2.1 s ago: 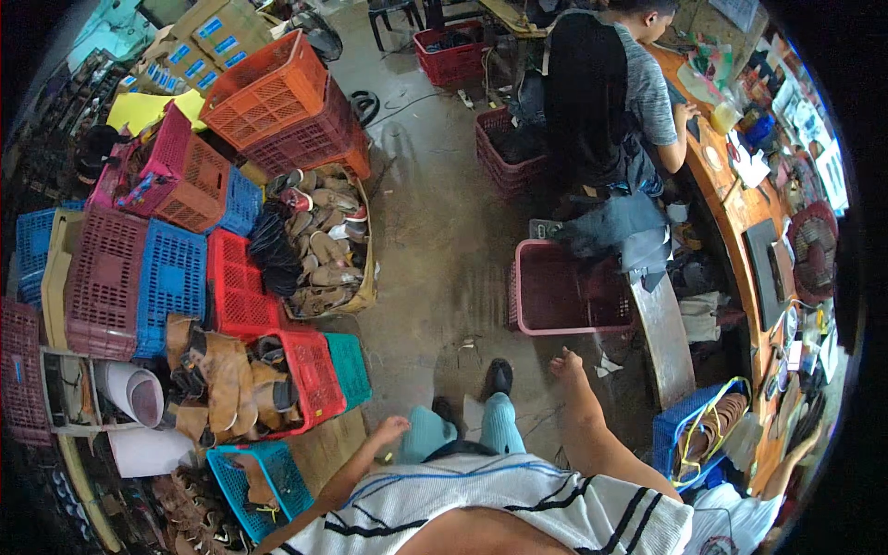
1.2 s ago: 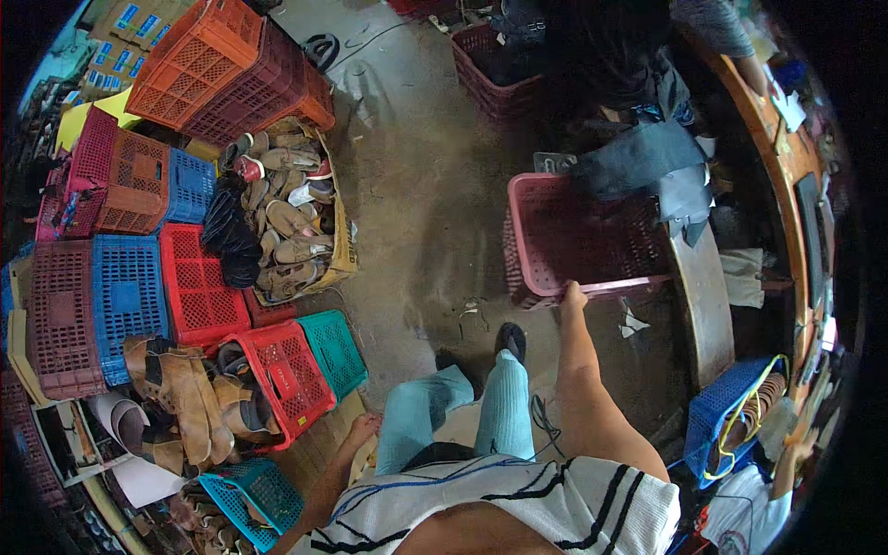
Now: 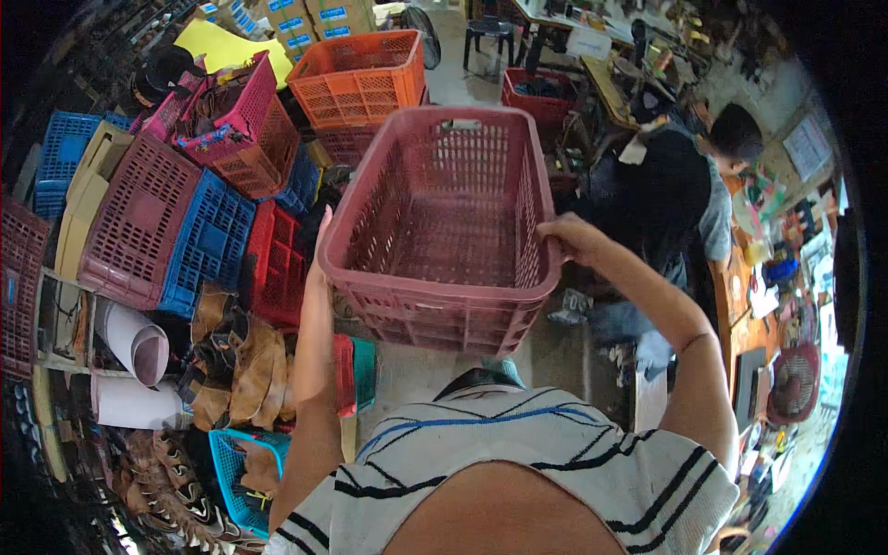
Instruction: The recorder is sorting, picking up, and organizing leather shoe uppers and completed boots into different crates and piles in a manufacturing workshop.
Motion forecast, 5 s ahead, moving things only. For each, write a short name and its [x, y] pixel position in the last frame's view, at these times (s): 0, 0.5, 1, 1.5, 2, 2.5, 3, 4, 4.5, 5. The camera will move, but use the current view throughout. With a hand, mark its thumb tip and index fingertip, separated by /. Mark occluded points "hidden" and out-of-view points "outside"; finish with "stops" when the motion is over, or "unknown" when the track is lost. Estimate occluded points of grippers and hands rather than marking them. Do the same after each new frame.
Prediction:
maroon plastic crate: [444, 222] [434, 45] [368, 13] [331, 15] [335, 14] [340, 20] [335, 32] stops
nested stack of tan boot uppers: hidden hidden hidden hidden hidden hidden hidden [198, 393] [198, 421] [164, 411]
left hand: [327, 204]/[359, 213] [339, 87]/[351, 89] [327, 13]/[326, 16] [342, 5]/[325, 21] outside/[326, 17] [345, 10]/[333, 33] [359, 66]/[354, 78] [367, 397]/[364, 394] [288, 471]/[291, 463] [237, 435]/[252, 426]
right hand: [537, 230]/[539, 239] [500, 7]/[498, 6] outside outside outside outside outside [268, 303]/[257, 309] [198, 400]/[185, 389] [181, 382]/[181, 375]

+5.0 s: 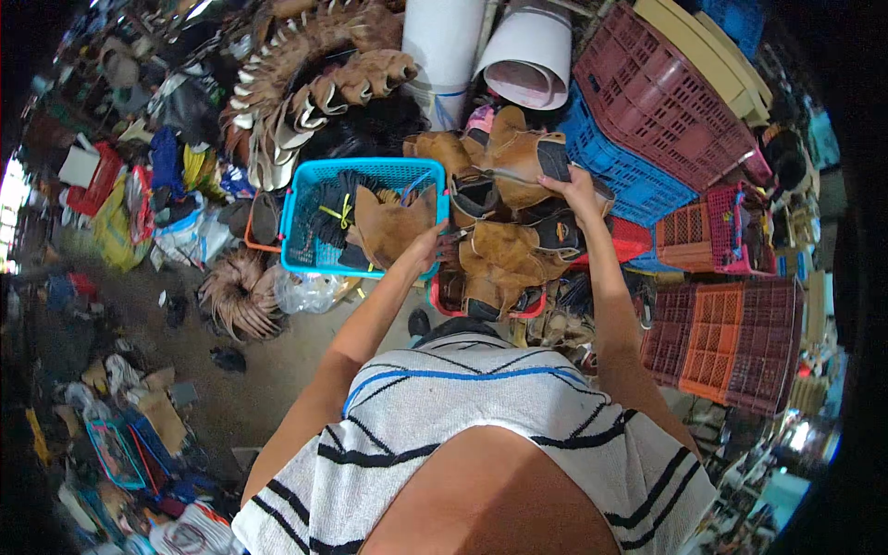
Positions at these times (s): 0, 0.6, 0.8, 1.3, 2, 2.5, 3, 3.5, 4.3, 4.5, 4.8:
nested stack of tan boot uppers: [520, 160] [475, 178] [475, 175] [478, 180] stops
tan boot upper with black collar: [573, 185] [573, 185] [573, 185] [573, 185] [573, 185] [575, 189] [575, 191] [614, 179] [494, 133] [495, 156] [487, 148]
left hand: [449, 220]/[451, 228] [436, 201]/[457, 217] [435, 193]/[467, 206] [456, 190]/[472, 201] [445, 219]/[459, 228] [439, 237]/[450, 242] [452, 242]/[460, 246] [447, 239]/[457, 241] [445, 230]/[457, 233] [451, 220]/[462, 225] [451, 202]/[467, 210]
right hand: [541, 180]/[546, 175] [485, 201]/[491, 184] [479, 211]/[482, 194] [494, 210]/[500, 190] [557, 377]/[529, 340] [598, 215]/[592, 226] [605, 207]/[591, 208] [636, 197]/[626, 188] [517, 178]/[513, 155] [520, 191]/[516, 166] [500, 203]/[493, 176]

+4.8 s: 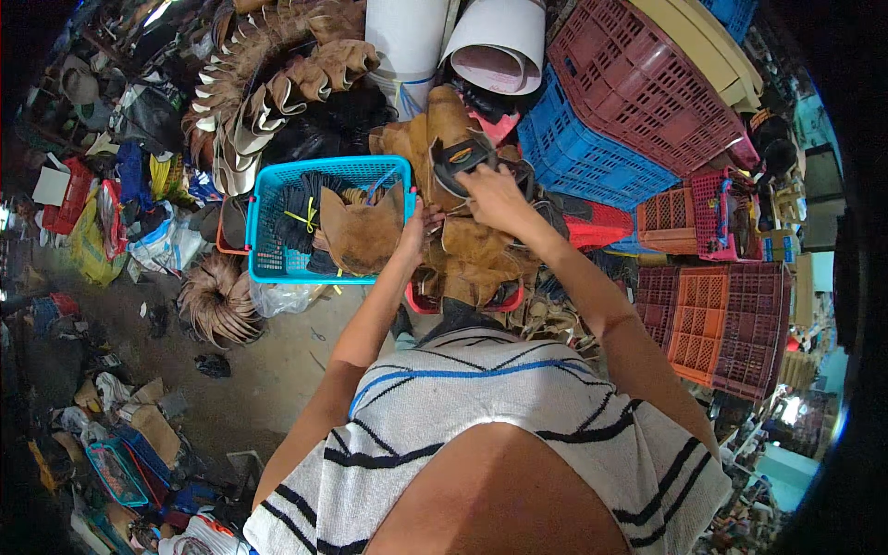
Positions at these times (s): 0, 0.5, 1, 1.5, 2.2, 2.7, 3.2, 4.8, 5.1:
nested stack of tan boot uppers: [438, 187] [468, 168] [476, 161] [483, 140] [318, 225] stops
tan boot upper with black collar: [455, 146] [492, 168] [509, 156] [540, 140] [359, 223] stops
small bunch of tan boot uppers: [486, 244] [486, 244] [486, 244] [486, 244] [486, 244] [486, 244] hidden [597, 278] [620, 265]
left hand: [421, 199]/[440, 206] [438, 197]/[453, 205] [438, 173]/[438, 180] [445, 161]/[430, 145] [279, 260]/[267, 251] [276, 248]/[268, 244] [445, 261]/[443, 237] [545, 308]/[565, 264] [586, 302]/[606, 270]
right hand: [471, 203]/[464, 174] [498, 181]/[511, 161] [524, 166]/[529, 157] [564, 163]/[562, 151] [364, 245]/[374, 234] [498, 161]/[501, 159] [505, 252]/[524, 246] [629, 285]/[632, 279] [659, 267]/[655, 256]

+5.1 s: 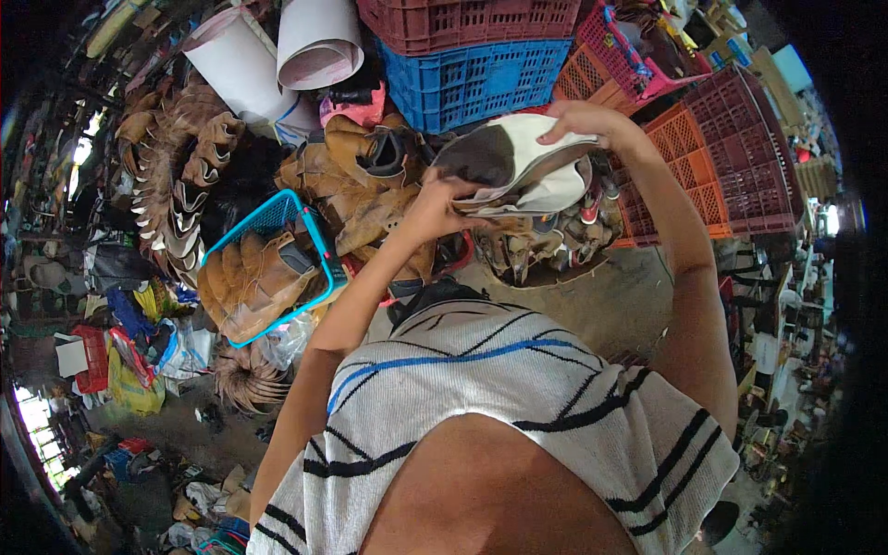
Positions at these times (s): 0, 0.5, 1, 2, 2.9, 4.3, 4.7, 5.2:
small bunch of tan boot uppers: [516, 164] [349, 188] [307, 206] [284, 204] [552, 199] [318, 175] [184, 187] [177, 183]
tan boot upper with black collar: [369, 150] hidden hidden hidden [372, 151] [190, 352] [195, 363] [176, 358]
left hand: [481, 224]/[483, 181] [339, 178]/[334, 165] [286, 202]/[298, 187] [280, 235]/[301, 206] [399, 178]/[386, 162] [190, 386]/[177, 390] [186, 389]/[173, 392] [159, 383]/[148, 383]
right hand: [543, 140]/[542, 131] [479, 76]/[477, 85] [400, 196]/[397, 172] [387, 239]/[385, 200] [575, 245]/[585, 233] [374, 189]/[375, 168] [228, 183]/[225, 160] [191, 177]/[187, 163]

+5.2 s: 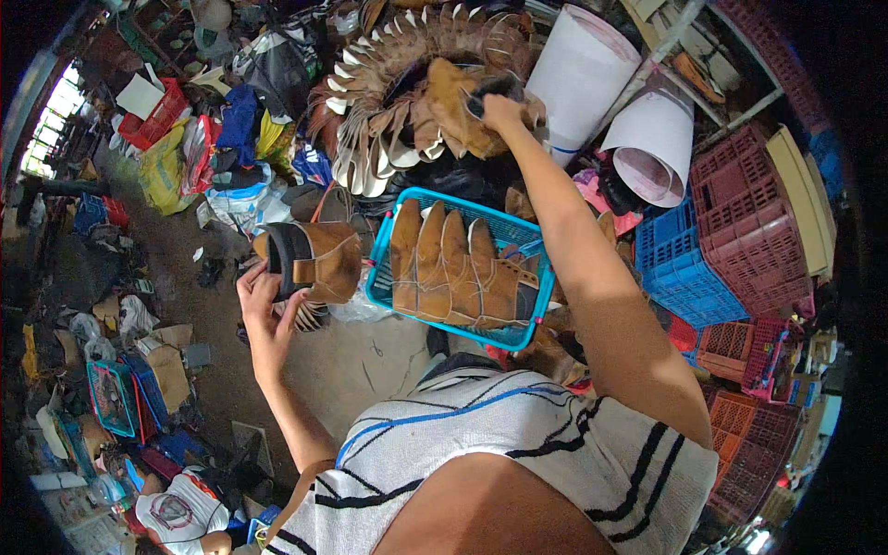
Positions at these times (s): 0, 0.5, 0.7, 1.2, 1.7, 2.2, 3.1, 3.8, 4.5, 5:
nested stack of tan boot uppers: [455, 275] [455, 275] [455, 275] [455, 275] [455, 275] [455, 275] [427, 263] [417, 241] [431, 244] [435, 255]
small bunch of tan boot uppers: [469, 108] [478, 82] [490, 107] [494, 103] stops
tan boot upper with black collar: [312, 261] [326, 256] [328, 254] [337, 256] [410, 195] [517, 254] [482, 274] [462, 253] [462, 255] [457, 259]
tan boot upper with black collar: hidden hidden hidden hidden hidden [577, 241] [568, 281] [547, 254] [527, 261] [515, 273]
left hand: [301, 294]/[285, 281] [313, 288]/[299, 275] [317, 291]/[300, 277] [323, 287]/[308, 272] [439, 256]/[443, 228] [526, 296]/[542, 276] [388, 284]/[388, 271] [373, 276]/[374, 261] [382, 269]/[377, 245] [383, 273]/[388, 264]
right hand: [484, 119]/[489, 103] [490, 97]/[498, 76] [495, 112]/[504, 94] [519, 105]/[540, 94] [448, 271]/[412, 189] [534, 310]/[554, 283] [570, 325]/[580, 309] [560, 299]/[569, 274] [549, 308]/[558, 284] [530, 288]/[525, 283]

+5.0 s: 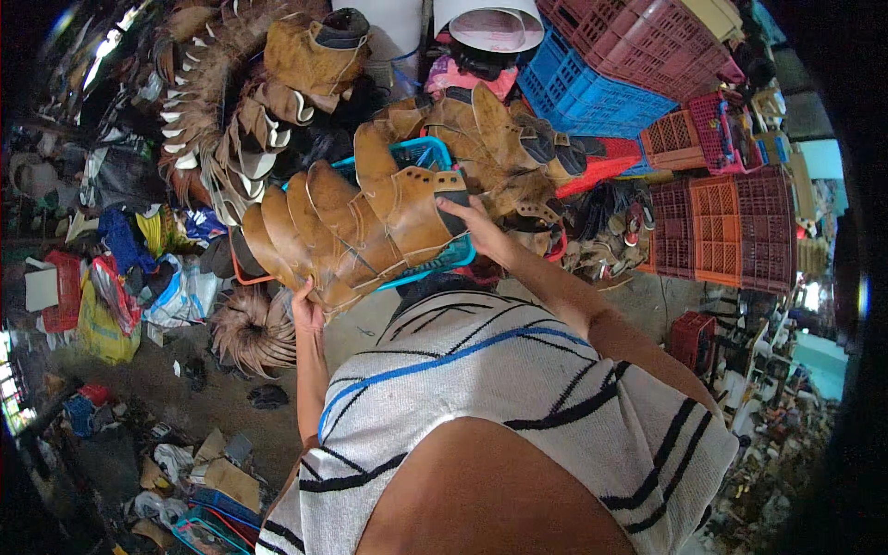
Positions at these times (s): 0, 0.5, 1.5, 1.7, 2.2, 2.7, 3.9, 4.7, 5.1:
nested stack of tan boot uppers: [326, 239] [359, 233] [537, 220] stops
tan boot upper with black collar: [358, 222] [369, 233] [378, 226] stops
tan boot upper with black collar: [413, 201] [419, 220] [421, 212] stops
tan boot upper with black collar: [511, 135] [511, 135] [534, 118] [536, 126] [459, 169] [429, 210] [458, 211] [233, 294] [217, 274]
tan boot upper with black collar: [558, 153] [558, 153] hidden hidden [544, 145] [561, 138] [575, 132] outside outside
left hand: [308, 277]/[309, 266] [309, 263]/[308, 256] [375, 216]/[365, 205] [483, 182]/[469, 165] [456, 205]/[434, 193] [427, 246]/[400, 238] [456, 233]/[434, 222] [254, 330]/[243, 323] [228, 307]/[224, 298]
right hand: [441, 203]/[435, 199] [498, 171]/[511, 171] [576, 147]/[583, 136] [586, 158]/[593, 145] [562, 151]/[571, 142] [585, 147]/[588, 138] [613, 156]/[606, 138] [374, 2]/outside outside

